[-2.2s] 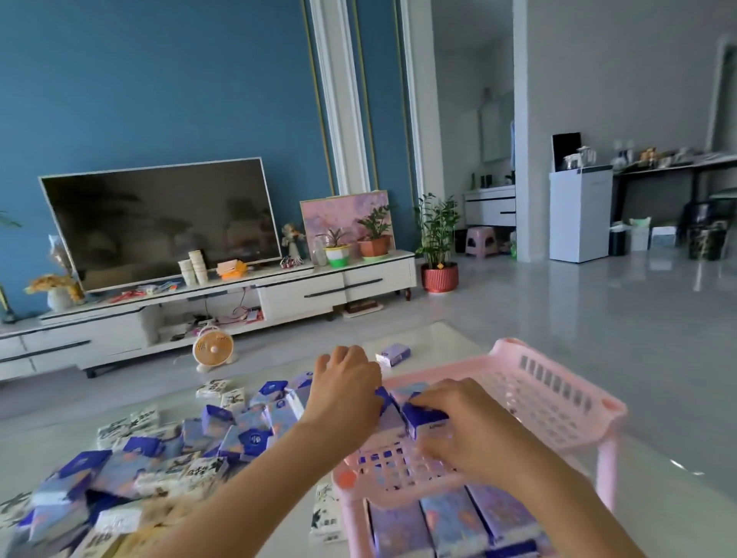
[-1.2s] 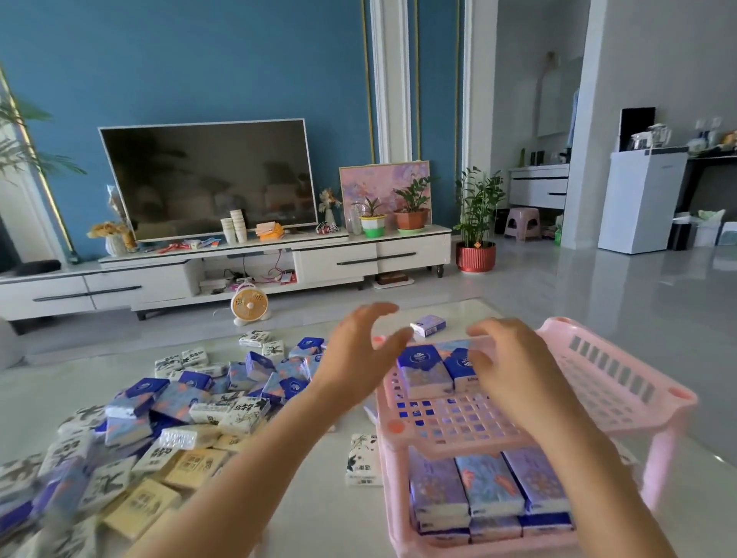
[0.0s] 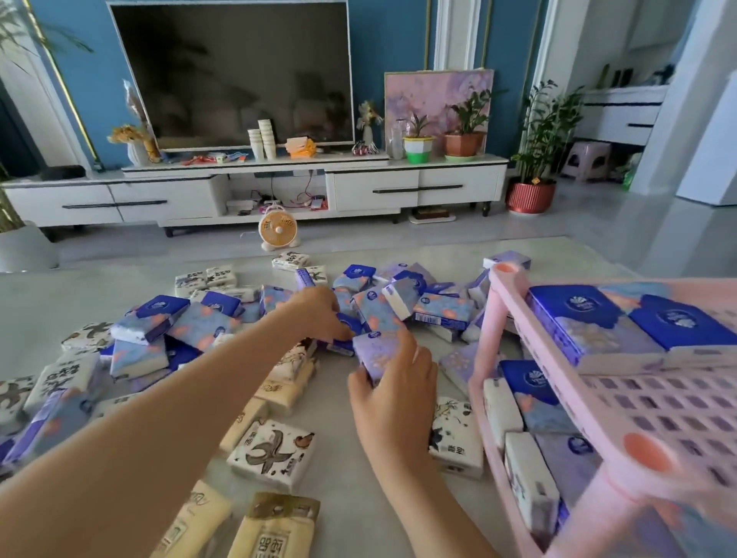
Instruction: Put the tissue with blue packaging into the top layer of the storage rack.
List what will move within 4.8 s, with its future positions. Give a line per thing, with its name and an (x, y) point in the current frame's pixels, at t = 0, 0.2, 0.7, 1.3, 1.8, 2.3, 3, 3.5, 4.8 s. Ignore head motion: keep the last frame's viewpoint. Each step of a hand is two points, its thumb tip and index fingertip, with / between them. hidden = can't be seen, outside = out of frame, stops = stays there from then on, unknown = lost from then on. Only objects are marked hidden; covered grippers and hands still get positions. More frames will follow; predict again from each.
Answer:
light blue tissue pack with dark blue top: (340, 331) (368, 314) (590, 181) (729, 333) (725, 322) (712, 302) stops
purple floral tissue pack: (378, 351) (362, 355) outside outside outside outside stops
light blue floral tissue pack: hidden hidden (376, 355) (376, 355) (376, 355) (376, 355) (376, 355) (356, 349) outside
left hand: (352, 330)/(334, 316) (320, 326)/(320, 323) (640, 107)/(615, 72) outside/(688, 258) outside/(721, 282) outside/(720, 265) (280, 376)/(296, 342) (326, 326)/(295, 309) (719, 463)/outside
right hand: (357, 382)/(393, 337) (343, 374)/(381, 328) outside outside outside outside (317, 454)/(294, 447) (335, 363)/(381, 318) outside

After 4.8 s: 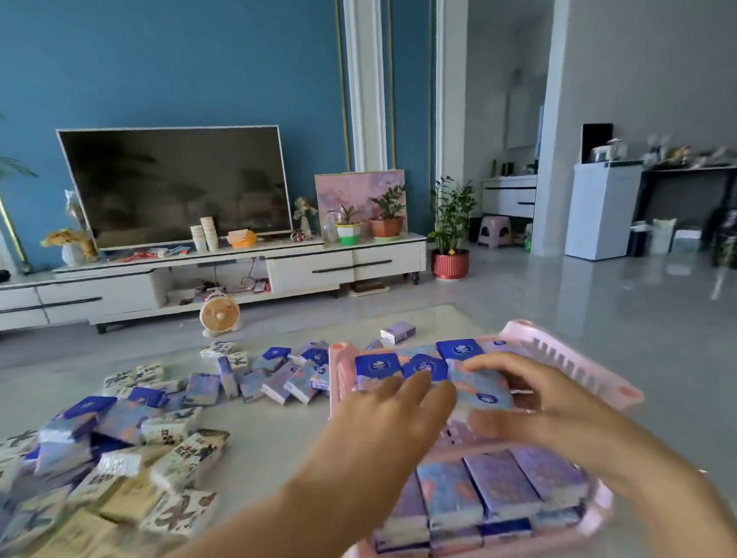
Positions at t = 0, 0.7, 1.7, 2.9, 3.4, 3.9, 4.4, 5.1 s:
purple tissue pack with dark blue top: hidden (397, 407) (378, 409) stops
light blue floral tissue pack: (480, 391) (456, 410) (429, 405) stops
light blue floral tissue pack: hidden hidden hidden (248, 383) (248, 383) (284, 395) (136, 375) (521, 404)
light blue floral tissue pack: hidden hidden hidden (321, 377) (323, 377) (301, 379) (162, 361) (568, 376)
left hand: (373, 437)/(435, 407) (401, 521)/(409, 471) (355, 448)/(372, 407) (283, 391)/(300, 359) (314, 390)/(310, 369) (280, 400)/(278, 376) (167, 402)/(151, 348) (560, 415)/(496, 396)
right hand: (467, 428)/(451, 370) (462, 419)/(441, 398) (424, 390)/(395, 389) (307, 402)/(342, 374) (310, 423)/(324, 396) (310, 382)/(319, 369) (146, 396)/(163, 355) (579, 401)/(561, 368)

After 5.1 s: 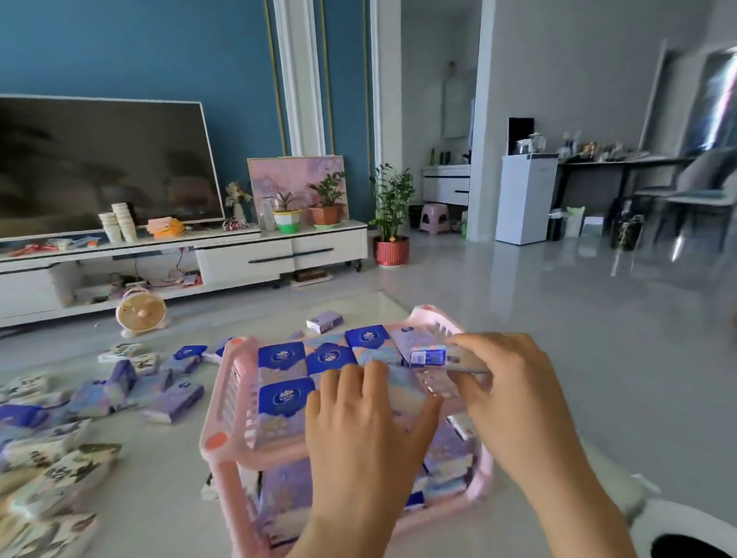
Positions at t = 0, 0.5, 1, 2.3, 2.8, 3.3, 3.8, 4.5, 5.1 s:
light blue floral tissue pack: (405, 389) (395, 379) (354, 418) stops
light blue floral tissue pack: (449, 358) (433, 376) (399, 423) stops
pink plastic storage rack: (346, 431) (346, 431) (346, 431) (331, 446) (350, 430) stops
left hand: (434, 397)/(382, 383) (405, 390)/(399, 411) (399, 399)/(393, 416) (342, 461)/(349, 409) (351, 471)/(347, 415) outside outside outside outside
right hand: (457, 381)/(441, 351) (464, 381)/(419, 363) (453, 358)/(432, 349) (423, 370)/(412, 366) (314, 386)/(370, 350) (316, 378)/(351, 364) outside (142, 419)/(159, 395) (142, 420)/(179, 382)

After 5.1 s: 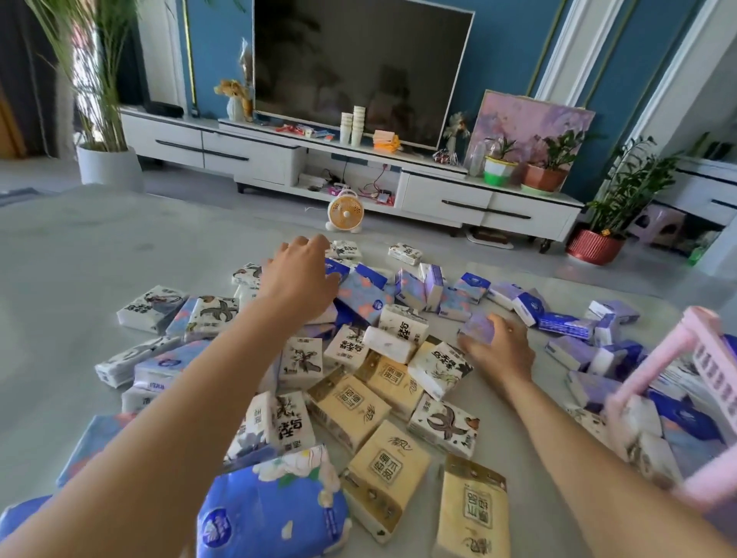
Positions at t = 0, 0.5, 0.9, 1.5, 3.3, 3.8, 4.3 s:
light blue tissue pack with dark blue top: (332, 270) (338, 250) outside outside outside stops
purple floral tissue pack: (479, 329) (480, 313) outside outside outside outside outside
left hand: (337, 267)/(325, 237) (345, 260)/(327, 225) outside outside outside (702, 377)/(701, 384) (604, 330)/(589, 322)
right hand: (457, 333)/(487, 312) (456, 322)/(505, 292) outside outside outside outside (684, 335)/(666, 315)

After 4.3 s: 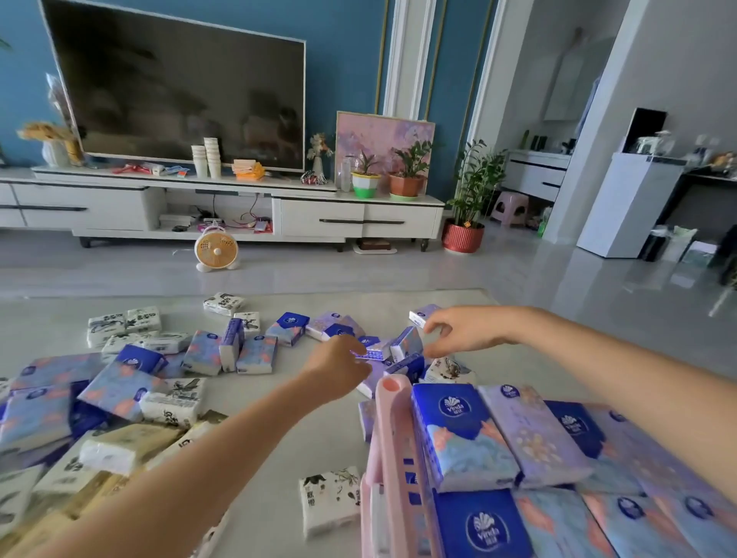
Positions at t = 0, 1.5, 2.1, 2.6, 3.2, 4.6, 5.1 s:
purple floral tissue pack: (371, 377) (503, 287) (595, 429) (584, 426) stops
purple tissue pack with dark blue top: hidden (583, 334) (661, 426) (651, 429) stops
left hand: (363, 361)/(360, 352) (584, 315)/(526, 251) (719, 473)/(575, 373) (652, 527)/(490, 354) (647, 522)/(500, 356) (388, 341)/(381, 329) (406, 348)/(391, 328)
right hand: (418, 352)/(419, 330) (597, 315)/(580, 305) (642, 394)/(602, 359) (667, 493)/(607, 371) (616, 484)/(549, 368) (442, 340)/(441, 318) (432, 387)/(440, 347)

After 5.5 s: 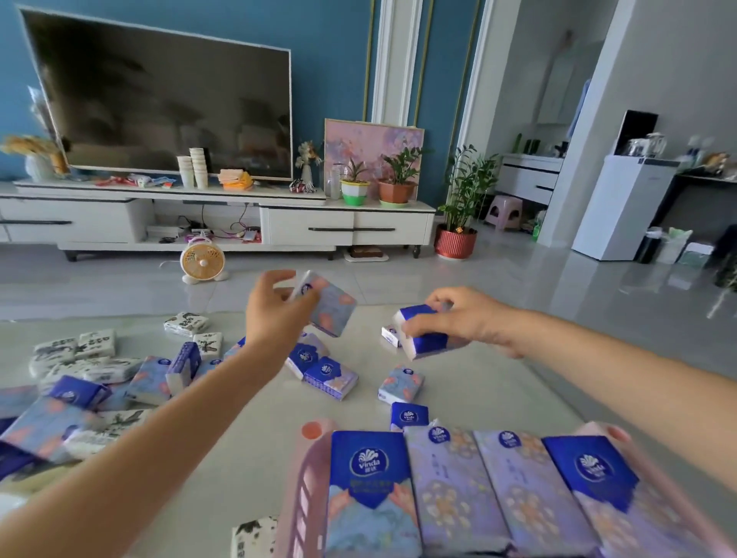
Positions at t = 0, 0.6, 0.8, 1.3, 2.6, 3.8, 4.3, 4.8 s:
light blue floral tissue pack: (324, 303) outside outside outside stops
light blue tissue pack with dark blue top: (426, 330) outside outside outside outside outside hidden hidden
purple tissue pack with dark blue top: (330, 376) (330, 376) (330, 376) (330, 376) (330, 376) (319, 307) outside outside
light blue floral tissue pack: (401, 385) (401, 385) (401, 385) (401, 385) (401, 385) (495, 316) outside outside
left hand: (314, 284)/(294, 269) (461, 556)/(449, 524) outside/(431, 531) outside/(402, 426) (306, 373)/(312, 355) (341, 318)/(304, 283) outside outside/(710, 522)
right hand: (394, 331)/(416, 318) (595, 490)/(574, 490) outside outside (434, 326)/(431, 317) (479, 373)/(463, 279) outside outside/(695, 552)

